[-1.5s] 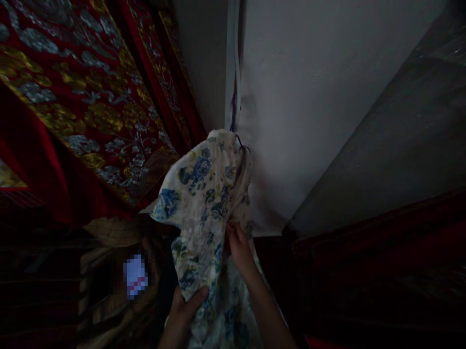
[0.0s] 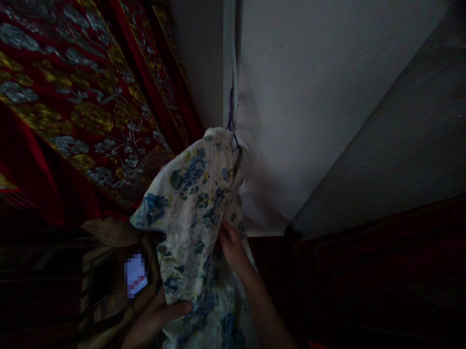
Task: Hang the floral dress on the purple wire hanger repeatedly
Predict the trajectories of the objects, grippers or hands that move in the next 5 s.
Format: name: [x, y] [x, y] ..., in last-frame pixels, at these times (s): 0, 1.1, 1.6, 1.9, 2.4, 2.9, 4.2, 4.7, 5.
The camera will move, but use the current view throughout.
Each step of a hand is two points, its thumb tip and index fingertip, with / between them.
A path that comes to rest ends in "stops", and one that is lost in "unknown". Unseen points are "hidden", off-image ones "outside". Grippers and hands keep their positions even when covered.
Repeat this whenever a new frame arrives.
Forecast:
white dress with blue floral print: [205, 247] [229, 234] [230, 249] [217, 248] [238, 241] [230, 254] [231, 265] [229, 300] [224, 266]
left hand: [191, 295]/[188, 271] [247, 247]/[244, 253] [230, 155]/[234, 156] [133, 164]/[144, 163] [179, 209]/[189, 212] [182, 213]/[178, 216] [245, 296]/[266, 279] [241, 262]/[245, 265] [204, 247]/[207, 241]
right hand: [215, 228]/[213, 231] [252, 136]/[248, 150] [232, 159]/[230, 176] [234, 218]/[234, 232] [237, 251]/[238, 264] [240, 261]/[244, 272] [262, 217]/[224, 212] [236, 279]/[229, 276] [282, 199]/[279, 178]

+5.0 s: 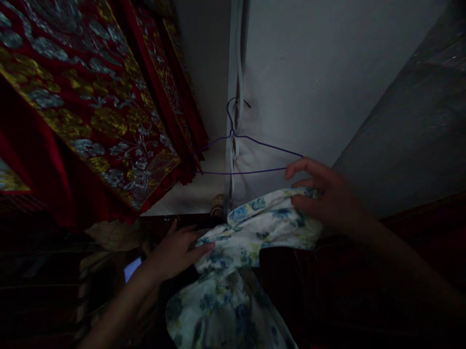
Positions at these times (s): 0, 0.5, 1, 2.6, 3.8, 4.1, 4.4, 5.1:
white dress with blue floral print: [233, 267] [223, 263] [226, 258] [239, 228] [238, 233] [235, 219] [227, 237] [228, 244]
purple wire hanger: [235, 151] [235, 151] [240, 154] [235, 142] [263, 161] [248, 140] [242, 155] [242, 155]
left hand: [210, 248]/[212, 243] [190, 231]/[206, 224] [182, 202]/[191, 192] [192, 154]/[193, 154] [195, 195]/[215, 198] [209, 211]/[207, 206] [197, 240]/[202, 236] [220, 250]/[198, 230]
right hand: [289, 200]/[285, 181] [246, 177]/[243, 180] [256, 182]/[260, 189] [341, 133]/[297, 143] [284, 194]/[293, 170] [269, 173]/[276, 143] [267, 209]/[272, 178] [243, 244]/[246, 262]

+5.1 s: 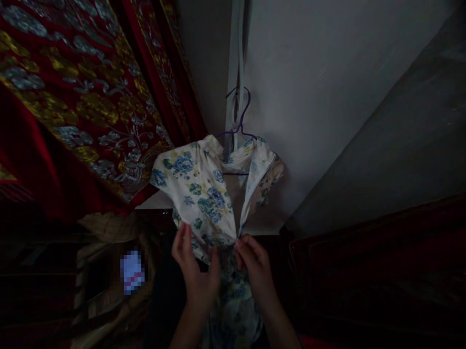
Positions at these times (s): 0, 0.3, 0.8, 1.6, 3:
white dress with blue floral print: [222, 238] [225, 233] [238, 224] [229, 241] [242, 256]
left hand: [214, 244]/[192, 223] [230, 245]/[234, 246] [240, 242]/[244, 245] [150, 168]/[161, 177] [229, 233]/[222, 241]
right hand: [237, 238]/[240, 255] [232, 240]/[231, 259] [254, 153]/[248, 168] [238, 225]/[238, 241] [259, 224]/[262, 219]

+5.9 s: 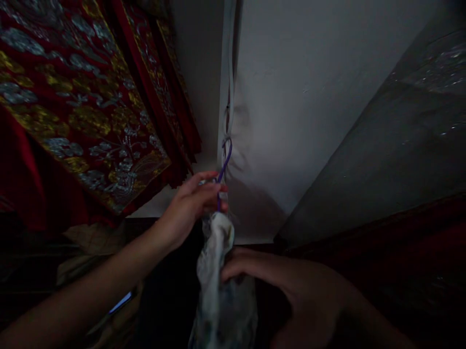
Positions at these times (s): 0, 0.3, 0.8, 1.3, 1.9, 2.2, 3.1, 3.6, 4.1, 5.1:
white dress with blue floral print: [218, 281] [192, 281] [227, 238] [233, 245] [226, 239] [225, 239] [234, 237] [227, 235] [227, 238] [234, 242]
purple wire hanger: [221, 194] [180, 234] [210, 154] [228, 158] [228, 148] stops
left hand: [221, 183]/[221, 180] [189, 227]/[195, 227] [175, 185]/[180, 174] [231, 245]/[224, 248] [220, 250]/[220, 245] [220, 253]/[223, 250] [237, 249]/[238, 256] [245, 257]/[250, 256] [237, 265]/[247, 262] [228, 176]/[228, 178]
right hand: outside/[228, 276] [243, 215]/[240, 195] [277, 141]/[274, 152] [293, 177]/[294, 175] [226, 244]/[223, 257] [223, 246]/[223, 258] [238, 165]/[233, 174] [239, 165]/[237, 174] [231, 168]/[234, 162] [239, 175]/[237, 172]

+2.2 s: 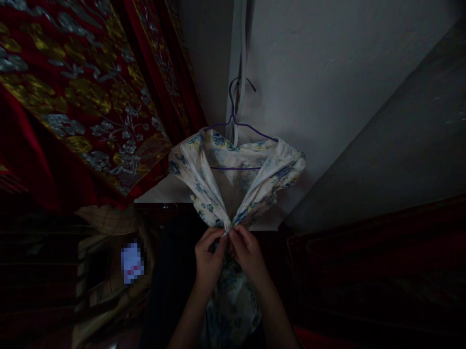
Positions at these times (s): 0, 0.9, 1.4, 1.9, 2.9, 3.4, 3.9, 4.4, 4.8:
white dress with blue floral print: [232, 225] [242, 223] [234, 220] [234, 223] [242, 227] [238, 228] [233, 231] [232, 262] [235, 271]
left hand: [227, 238]/[230, 235] [244, 235]/[245, 241] [252, 242]/[257, 242] [243, 249]/[253, 247] [236, 160]/[236, 163] [233, 155]/[234, 158] unknown
right hand: [230, 231]/[230, 242] [248, 148]/[242, 159] [248, 149]/[246, 159] [240, 153]/[243, 146] [249, 158]/[247, 156] [239, 157]/[238, 172] [226, 217]/[230, 234] [241, 231]/[237, 238] [250, 213]/[239, 222]

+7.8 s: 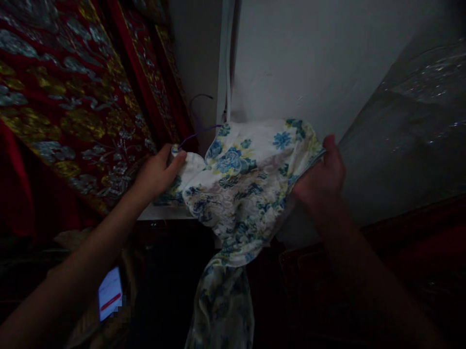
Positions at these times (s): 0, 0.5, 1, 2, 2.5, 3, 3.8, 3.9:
white dress with blue floral print: [233, 223] [178, 282] [217, 254] [209, 249] [206, 251] [204, 251] [225, 246] [226, 240]
purple wire hanger: [208, 141] [152, 213] [236, 190] [230, 166] stops
left hand: [184, 154]/[179, 158] [194, 159]/[209, 178] [180, 212]/[201, 227] [181, 258]/[203, 250] [173, 260]/[192, 252] [176, 267]/[183, 263] [235, 267]/[239, 275] [235, 253]/[237, 247]
right hand: [328, 133]/[286, 138] [221, 218]/[222, 178] [270, 211]/[276, 194] [240, 234]/[238, 223] [224, 241]/[223, 254] [221, 242]/[220, 254] [251, 164]/[250, 178] [260, 168]/[256, 183]

